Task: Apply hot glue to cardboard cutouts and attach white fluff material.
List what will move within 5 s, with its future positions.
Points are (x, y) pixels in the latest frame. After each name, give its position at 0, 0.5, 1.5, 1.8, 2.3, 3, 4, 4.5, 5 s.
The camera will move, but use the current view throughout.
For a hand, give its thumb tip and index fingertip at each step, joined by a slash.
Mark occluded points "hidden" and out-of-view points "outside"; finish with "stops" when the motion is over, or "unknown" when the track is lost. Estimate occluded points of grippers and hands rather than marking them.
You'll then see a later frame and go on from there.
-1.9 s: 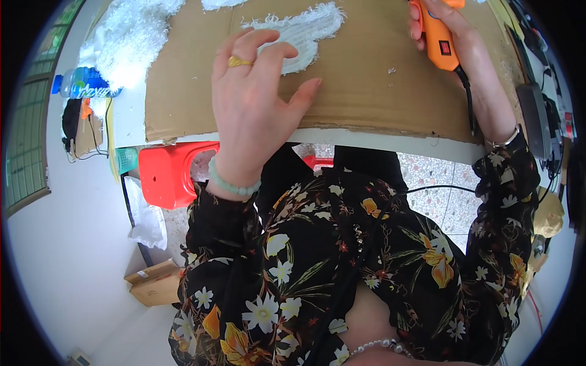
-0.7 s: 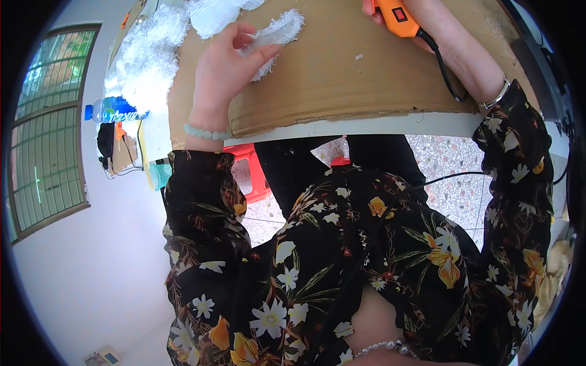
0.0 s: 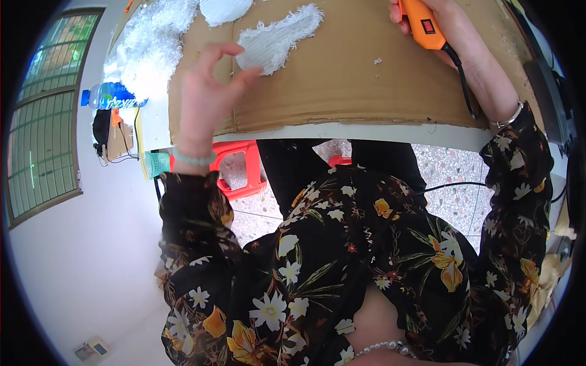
orange hot glue gun: (421, 18) (424, 16) (422, 18) (419, 13) (434, 2) outside outside outside (333, 5)
left hand: (248, 62)/(236, 49) (263, 71)/(258, 67) (268, 56)/(248, 43) (227, 41)/(227, 41) (391, 354)/(445, 314) (310, 154)/(318, 109) (260, 23)/(260, 21) (257, 24)/(261, 25) (255, 27)/(260, 28)
right hand: outside outside outside outside outside outside (333, 18)/(346, 23) (333, 24)/(353, 31) (329, 25)/(351, 33)

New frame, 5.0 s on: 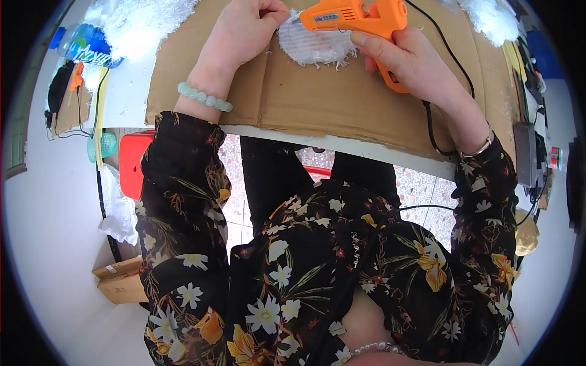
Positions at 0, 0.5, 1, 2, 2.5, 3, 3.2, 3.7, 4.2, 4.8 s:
orange hot glue gun: (364, 24) (356, 29) (362, 23) (358, 31) (355, 34) (368, 29) (390, 27) (415, 46) (345, 38) (340, 30)
left hand: (278, 14)/(280, 17) (274, 14)/(274, 13) (271, 16)/(270, 14) (269, 16)/(270, 16) (269, 17)/(270, 18) (274, 19)/(273, 18) (278, 21)/(277, 17) (234, 35)/(242, 26) (240, 45)/(251, 27) (252, 44)/(263, 20)
right hand: (357, 39)/(365, 52) (349, 45)/(375, 69) (353, 40)/(377, 66) (348, 49)/(363, 58) (347, 52)/(360, 57) (360, 45)/(364, 53) (383, 35)/(380, 50) (415, 41)/(403, 58) (332, 54)/(337, 56) (332, 47)/(342, 55)

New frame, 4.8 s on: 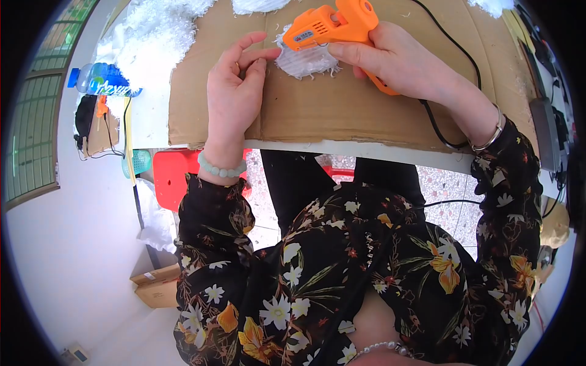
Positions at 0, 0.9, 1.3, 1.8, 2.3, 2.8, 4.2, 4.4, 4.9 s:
orange hot glue gun: (339, 33) (344, 35) (340, 33) (343, 37) (346, 42) (343, 41) (408, 33) (419, 30) (427, 16)
left hand: (259, 60)/(264, 36) (271, 56)/(269, 49) (271, 56)/(269, 49) (270, 57)/(269, 51) (270, 58)/(267, 52) (268, 57)/(267, 51) (263, 52)/(272, 39) (259, 51)/(274, 39) (225, 40)/(231, 42)
right hand: (332, 52)/(348, 58) (337, 53)/(350, 56) (332, 53)/(346, 56) (336, 57)/(348, 57) (342, 64)/(355, 65) (338, 60)/(349, 60) (400, 16)/(388, 34) (416, 3)/(398, 17) (433, 12)/(413, 20)

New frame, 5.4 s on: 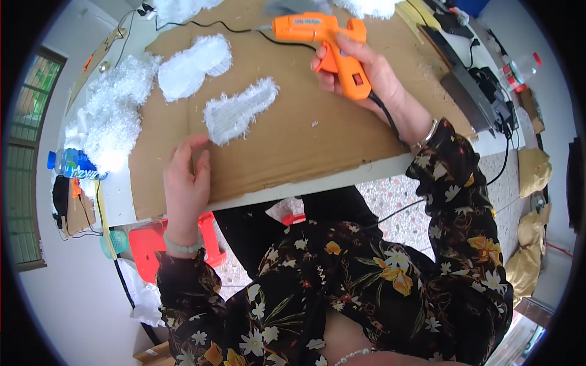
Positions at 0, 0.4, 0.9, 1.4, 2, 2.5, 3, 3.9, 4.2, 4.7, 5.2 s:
orange hot glue gun: (330, 41) (318, 58) (308, 67) (274, 94) (259, 101) (255, 106) (255, 103) (269, 101) (272, 100) (302, 69) (341, 53)
left hand: (201, 156)/(202, 139) (207, 149)/(213, 135) (181, 133)/(183, 117) (215, 138)/(206, 139) (207, 135)/(207, 137) (210, 132)/(210, 135) (208, 135)/(207, 137) (209, 135)/(207, 136) (209, 131)/(209, 135) (209, 157)/(200, 141) (247, 170)/(223, 133)
right hand: (339, 33)/(318, 54) (324, 64)/(300, 79) (315, 79)/(297, 83) (263, 111)/(271, 116) (251, 125)/(269, 122) (257, 138)/(249, 113) (243, 124)/(264, 115) (267, 125)/(277, 112) (272, 121)/(285, 110) (307, 74)/(309, 83) (328, 52)/(328, 70)

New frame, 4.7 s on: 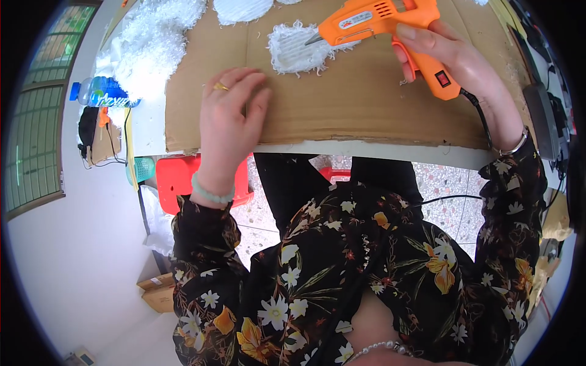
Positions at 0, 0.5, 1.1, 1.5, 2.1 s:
orange hot glue gun: (394, 23) (429, 21) (434, 27) (440, 30) (438, 31)
left hand: (267, 90)/(259, 70) (306, 112)/(288, 66) (303, 121)/(282, 76) (315, 102)/(294, 69) (267, 95)/(265, 81)
right hand: (401, 29)/(396, 39) (417, 16)/(411, 33) (429, 19)/(417, 32) (492, 54)/(469, 59) (429, 13)/(415, 25)

